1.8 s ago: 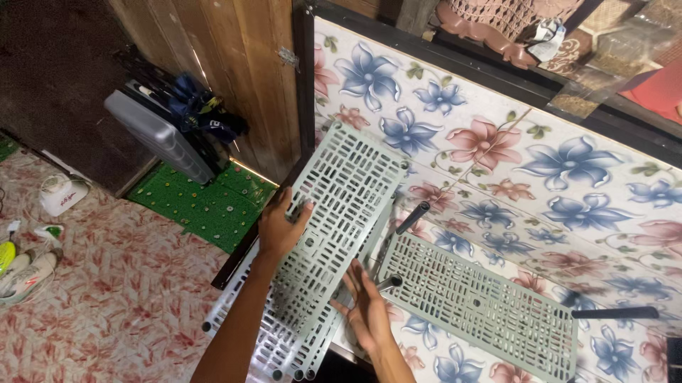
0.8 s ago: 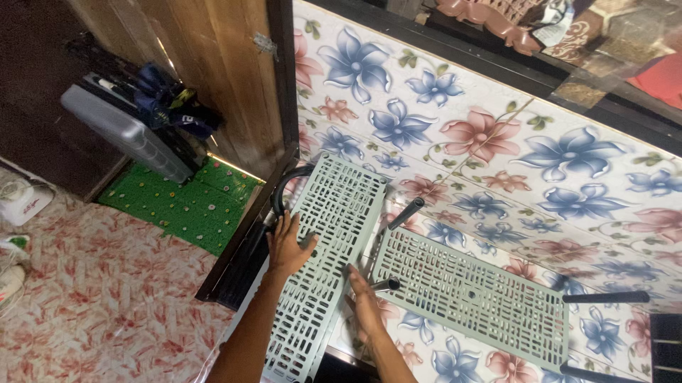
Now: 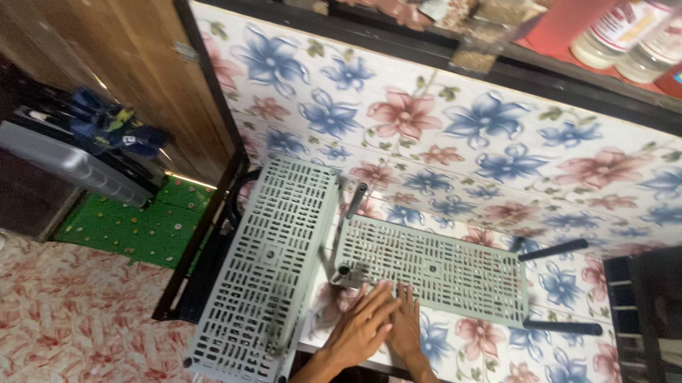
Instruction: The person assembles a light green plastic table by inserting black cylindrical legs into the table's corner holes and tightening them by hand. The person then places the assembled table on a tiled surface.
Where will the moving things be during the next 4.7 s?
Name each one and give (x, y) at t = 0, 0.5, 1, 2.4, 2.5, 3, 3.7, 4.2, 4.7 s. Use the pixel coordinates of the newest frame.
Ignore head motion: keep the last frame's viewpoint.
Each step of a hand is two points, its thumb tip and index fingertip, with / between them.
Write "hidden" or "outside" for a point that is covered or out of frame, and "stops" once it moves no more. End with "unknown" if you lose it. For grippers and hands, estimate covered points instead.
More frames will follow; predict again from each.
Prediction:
left hand: (388, 327)/(393, 298) (373, 311)/(372, 278) (381, 315)/(374, 279) (386, 236)/(376, 212) (387, 238)/(374, 209) (405, 271)/(397, 241) (402, 279)/(389, 251) (412, 278)/(404, 250) (501, 319)/(516, 297)
right hand: (379, 320)/(387, 286) (378, 316)/(382, 286) (496, 330)/(504, 309) (497, 269)/(507, 257) (493, 268)/(505, 256) (400, 257)/(405, 237) (467, 309)/(469, 287) (505, 324)/(510, 311) (575, 307)/(573, 309)

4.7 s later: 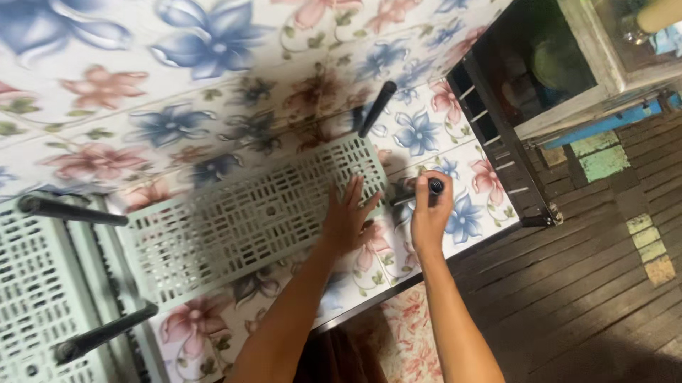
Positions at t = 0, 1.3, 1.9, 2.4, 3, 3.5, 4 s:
left hand: (375, 228)/(377, 195) (380, 221)/(387, 198) (381, 224)/(389, 199) (382, 222)/(390, 196) stops
right hand: (421, 181)/(421, 183) (402, 177)/(399, 193) (397, 186)/(398, 192) (406, 189)/(410, 184) (410, 184)/(412, 180) (409, 186)/(425, 183) (419, 197)/(433, 186)

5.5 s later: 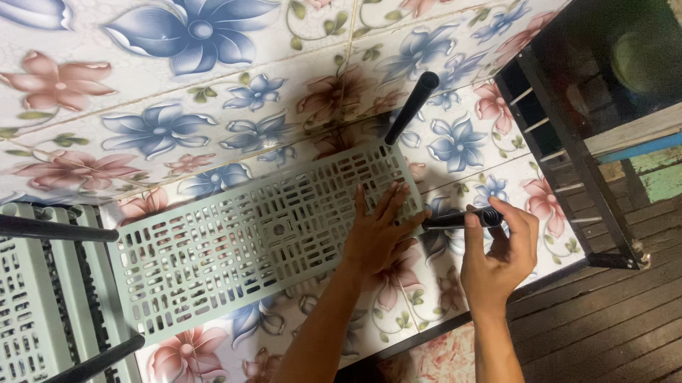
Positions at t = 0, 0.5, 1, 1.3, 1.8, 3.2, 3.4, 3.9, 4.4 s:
right hand: (469, 215)/(494, 197) (455, 222)/(489, 208) (457, 226)/(494, 205) (482, 220)/(517, 195) (479, 221)/(526, 198) (457, 231)/(495, 209) (457, 215)/(494, 200) (451, 215)/(485, 199) (451, 217)/(481, 200)

